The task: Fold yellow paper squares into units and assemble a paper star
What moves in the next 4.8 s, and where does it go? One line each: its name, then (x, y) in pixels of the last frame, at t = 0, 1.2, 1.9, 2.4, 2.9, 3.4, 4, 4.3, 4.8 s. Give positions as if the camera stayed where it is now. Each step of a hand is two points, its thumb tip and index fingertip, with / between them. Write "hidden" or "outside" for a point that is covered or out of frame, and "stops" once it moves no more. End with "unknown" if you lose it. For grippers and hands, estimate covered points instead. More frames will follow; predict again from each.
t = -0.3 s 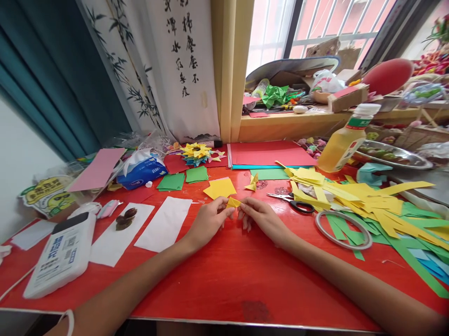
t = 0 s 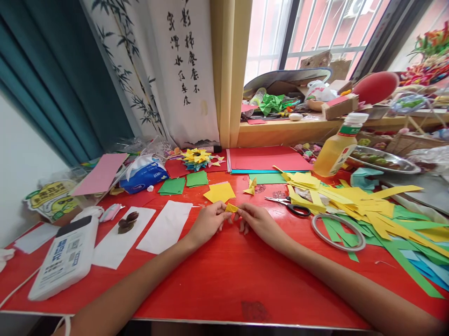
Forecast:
small folded yellow paper unit: (232, 208) (237, 213) (227, 201) (207, 186) stops
yellow paper square: (217, 194) (217, 194) (217, 194) (217, 194) (221, 195) (242, 216) (236, 208) stops
left hand: (232, 213)/(230, 217) (236, 211)/(231, 218) (218, 198)/(221, 195) (203, 189)/(202, 187) (217, 203)/(216, 194) (233, 229)/(243, 226) (236, 213)/(235, 202) (236, 210)/(233, 198) (235, 209)/(231, 197)
right hand: (239, 210)/(237, 219) (239, 213)/(241, 224) (241, 208)/(238, 216) (247, 204)/(243, 210) (245, 206)/(241, 212) (245, 210)/(235, 202) (246, 208)/(237, 205) (248, 205)/(240, 201) (247, 205)/(238, 205)

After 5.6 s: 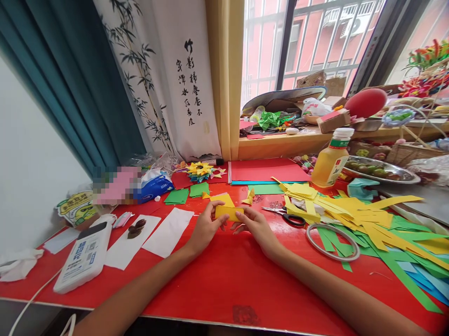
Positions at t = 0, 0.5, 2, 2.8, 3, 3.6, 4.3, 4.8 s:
yellow paper square: (229, 213) (230, 213) (231, 216) (231, 219) (235, 220) (236, 226) (226, 231) (216, 216)
left hand: (228, 214)/(225, 205) (228, 214)/(225, 207) (229, 216)/(226, 209) (228, 216)/(228, 217) (230, 220)/(230, 225) (227, 215)/(227, 220) (224, 212)/(223, 218) (211, 202)/(211, 208)
right hand: (239, 212)/(233, 214) (236, 216)/(232, 217) (236, 217)/(235, 221) (235, 217)/(233, 221) (240, 213)/(238, 218) (237, 215)/(238, 222) (230, 223)/(232, 233) (237, 218)/(238, 230)

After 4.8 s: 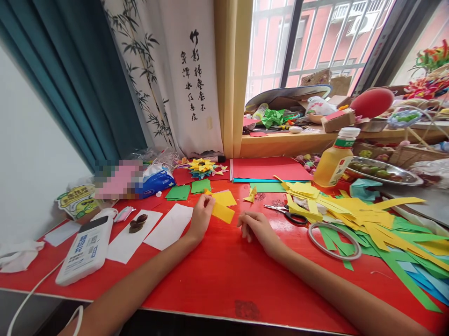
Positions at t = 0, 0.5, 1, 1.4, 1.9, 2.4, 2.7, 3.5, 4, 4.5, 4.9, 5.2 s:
yellow paper square: (222, 212) (232, 211) (242, 211) (238, 218) (236, 216) (235, 223) (233, 226) (239, 224) (241, 226) (242, 228) stops
left hand: (214, 199)/(214, 205) (241, 218)/(239, 219) (239, 213)/(239, 200) (234, 212)/(240, 202) (227, 209)/(226, 205) (227, 216)/(234, 207) (228, 210)/(234, 205) (233, 218)/(237, 216) (232, 220)/(237, 218) (234, 224)/(239, 221) (233, 227)/(238, 225) (234, 229)/(239, 227)
right hand: (241, 215)/(241, 227) (232, 231)/(226, 210) (237, 215)/(235, 204) (234, 219)/(232, 205) (241, 213)/(233, 210) (238, 215)/(230, 214) (241, 210)/(232, 209) (246, 210)/(242, 215) (245, 210)/(240, 214) stops

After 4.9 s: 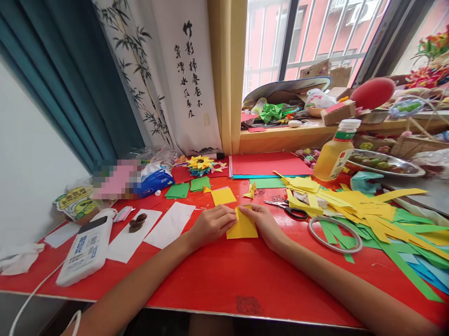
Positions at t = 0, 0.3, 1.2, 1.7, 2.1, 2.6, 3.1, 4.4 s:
yellow paper square: (242, 225) (243, 225) (244, 225) (246, 223) (245, 224) (243, 222) (240, 214) (239, 222)
left hand: (233, 223)/(238, 222) (234, 225)/(239, 223) (236, 225)/(240, 223) (238, 224)/(241, 221) (236, 218)/(239, 220) (235, 217)/(240, 217) (231, 211)/(235, 200) (234, 209)/(234, 212)

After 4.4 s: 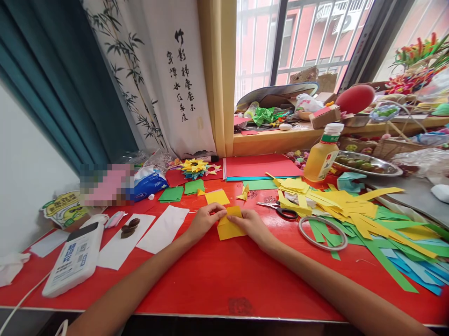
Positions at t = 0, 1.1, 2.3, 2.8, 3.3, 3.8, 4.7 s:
right hand: (229, 216)/(226, 221) (233, 212)/(229, 214) (233, 212)/(226, 210) (235, 213)/(224, 207) (234, 215)/(223, 215) (231, 212)/(226, 220) (227, 218)/(230, 226)

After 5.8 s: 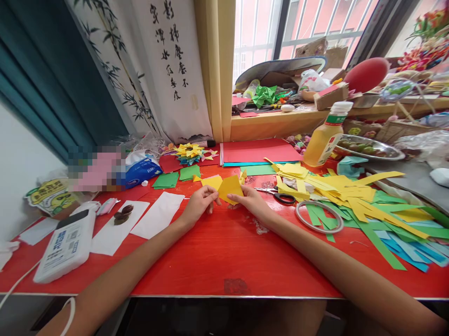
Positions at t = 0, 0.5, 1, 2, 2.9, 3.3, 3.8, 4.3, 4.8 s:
yellow paper square: (230, 189) (228, 195) (228, 202) (226, 204) (225, 210) (226, 210) (229, 208) (230, 212) (227, 207)
left hand: (219, 192)/(218, 195) (222, 196)/(218, 200) (220, 195)/(220, 200) (217, 192)/(217, 202) (219, 195)/(220, 202) (220, 196)/(220, 203) (225, 204)/(222, 204) (225, 204)/(222, 207) (218, 196)/(218, 201)
right hand: (230, 195)/(226, 192) (229, 200)/(225, 193) (232, 195)/(222, 191) (231, 198)/(219, 197) (227, 199)/(221, 204) (227, 199)/(224, 205) (228, 197)/(230, 206) (227, 200)/(229, 207) (228, 196)/(230, 204)

